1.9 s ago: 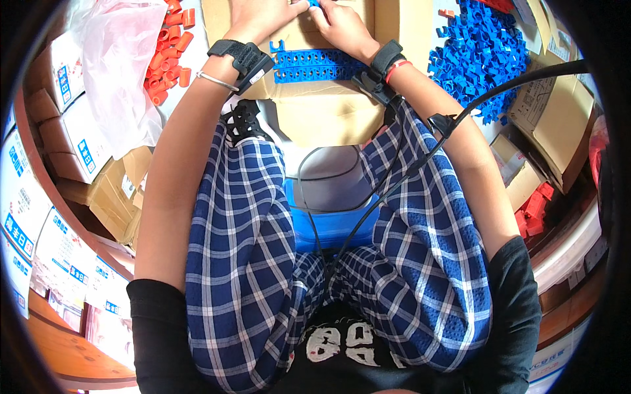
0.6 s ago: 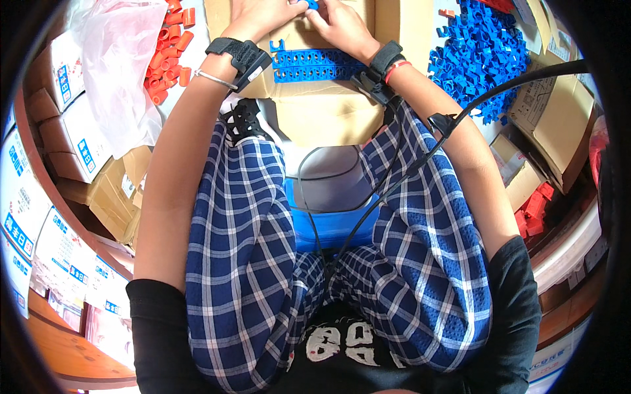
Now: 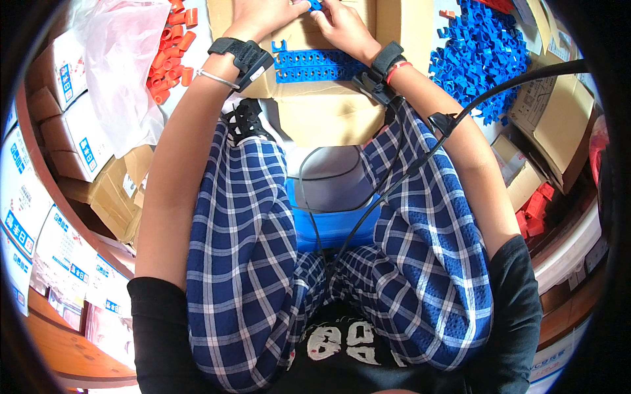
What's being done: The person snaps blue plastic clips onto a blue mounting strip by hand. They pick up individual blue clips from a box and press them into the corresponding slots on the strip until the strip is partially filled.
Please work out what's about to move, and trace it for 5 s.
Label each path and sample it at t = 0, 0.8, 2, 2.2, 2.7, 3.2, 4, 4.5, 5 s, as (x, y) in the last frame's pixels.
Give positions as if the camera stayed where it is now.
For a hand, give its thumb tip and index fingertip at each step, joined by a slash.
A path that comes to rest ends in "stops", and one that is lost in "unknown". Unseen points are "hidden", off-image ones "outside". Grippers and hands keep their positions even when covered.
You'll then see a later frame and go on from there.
left hand: (308, 1)/(291, 1) (310, 2)/(291, 2) (312, 2)/outside (314, 7)/outside outside outside (304, 3)/outside (301, 2)/outside (316, 6)/outside
right hand: (312, 9)/outside (315, 4)/outside (316, 2)/outside (318, 4)/outside (314, 6)/outside (311, 6)/outside (303, 17)/(311, 8) stops

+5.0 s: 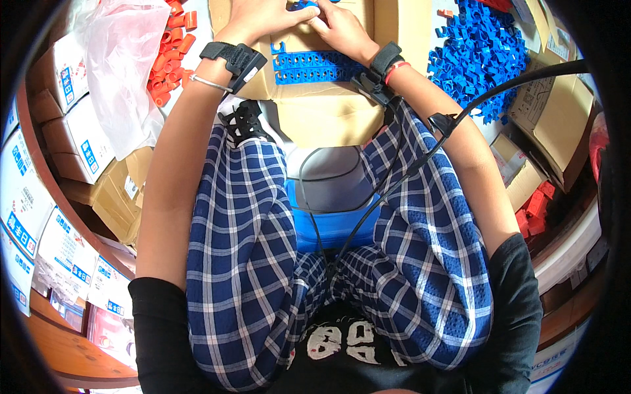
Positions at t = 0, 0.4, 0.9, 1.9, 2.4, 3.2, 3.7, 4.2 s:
handful of blue plastic clips: (306, 5) (295, 26) (280, 31) (282, 21) (277, 27) (291, 21) (287, 28) (300, 25)
left hand: (316, 8)/(311, 1) (305, 6)/(297, 5) outside outside (294, 1)/outside (281, 12)/(287, 2) (261, 16)/(273, 4) (271, 22)/(278, 4)
right hand: (302, 17)/(314, 10) (301, 20)/(310, 15) (301, 36)/(288, 22) (304, 36)/(288, 23) (295, 45)/(276, 35) (304, 33)/(298, 15) (301, 42)/(284, 26) (302, 33)/(298, 21)

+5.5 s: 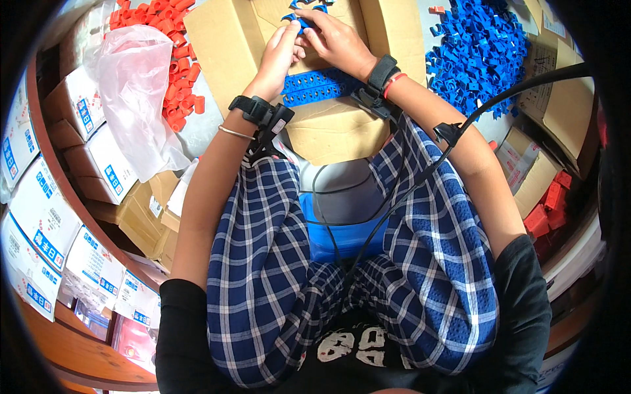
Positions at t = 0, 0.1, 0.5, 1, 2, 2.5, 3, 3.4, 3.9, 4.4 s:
handful of blue plastic clips: (301, 26) (302, 26) (296, 32) (300, 32) (303, 24) (306, 27) (305, 33) (289, 34) (288, 30) (300, 31)
left hand: (293, 23)/(304, 34) (291, 21)/(305, 36) (283, 18)/(302, 40) (290, 20)/(302, 41) (293, 21)/(303, 38) (296, 23)/(305, 37) (300, 26)/(304, 42) (297, 30)/(303, 51) (297, 22)/(301, 41) (293, 28)/(304, 49)
right hand: (305, 31)/(297, 12) (304, 30)/(299, 11) (302, 37)/(295, 21) (306, 34)/(310, 31) (304, 32)/(312, 31) (301, 36)/(311, 27) (303, 42)/(302, 23) stops

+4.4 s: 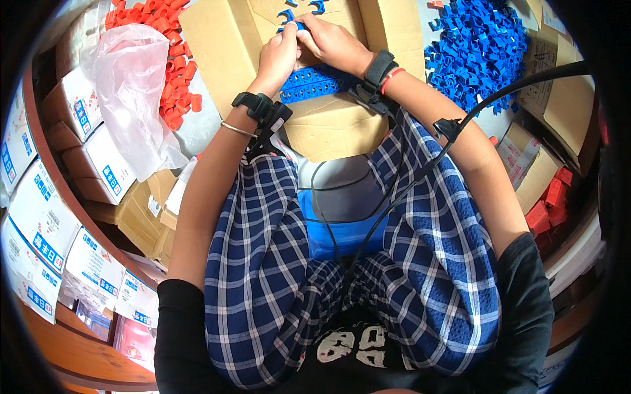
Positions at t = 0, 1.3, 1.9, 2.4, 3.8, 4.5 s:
right hand: (297, 35)/(297, 23) (294, 39)/(303, 29) (294, 35)/(300, 23) (295, 35)/(303, 27) (296, 39)/(305, 29) (296, 42)/(305, 34)

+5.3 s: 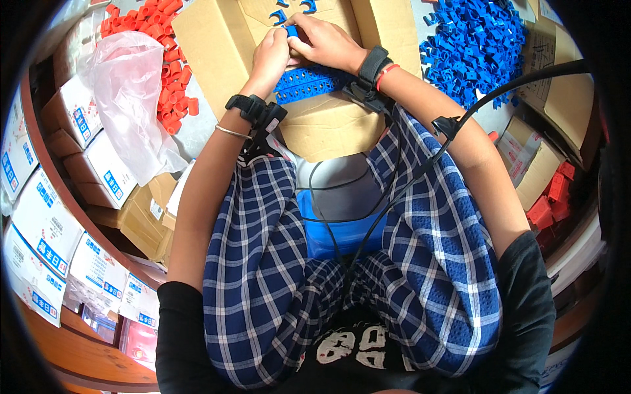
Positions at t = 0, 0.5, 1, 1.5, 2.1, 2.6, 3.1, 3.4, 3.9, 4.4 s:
left hand: (281, 30)/(292, 37) (285, 24)/(291, 28) (289, 30)/(290, 33) (295, 29)/(289, 29) (296, 29)/(290, 34) (289, 27)/(293, 32) (290, 24)/(307, 34) (295, 27)/(292, 27) (306, 33)/(292, 29) (299, 30)/(288, 33)
right hand: (289, 39)/(289, 25) (291, 40)/(290, 21) (290, 37)/(288, 24) (291, 37)/(296, 23) (291, 41)/(297, 29) (289, 42)/(293, 31) (291, 39)/(295, 28) (288, 40)/(303, 26) (291, 41)/(306, 26) (291, 43)/(308, 30)

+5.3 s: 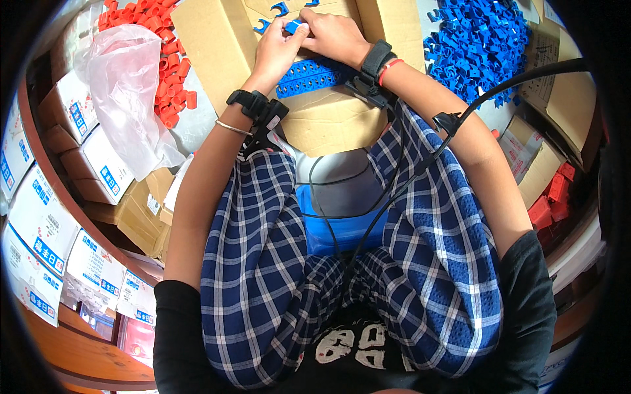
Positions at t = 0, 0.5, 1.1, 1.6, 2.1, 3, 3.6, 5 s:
left hand: (307, 26)/(294, 27) (295, 21)/(291, 29) (288, 17)/(292, 32) (281, 17)/(291, 29) (278, 19)/(293, 25) (283, 23)/(302, 41) (282, 23)/(302, 38) (287, 19)/(301, 28)
right hand: (296, 36)/(307, 22) (293, 35)/(305, 26) (292, 33)/(289, 19) (288, 30)/(289, 18) (288, 31)/(285, 17) (291, 35)/(300, 23) (292, 36)/(297, 23) (288, 36)/(291, 29)

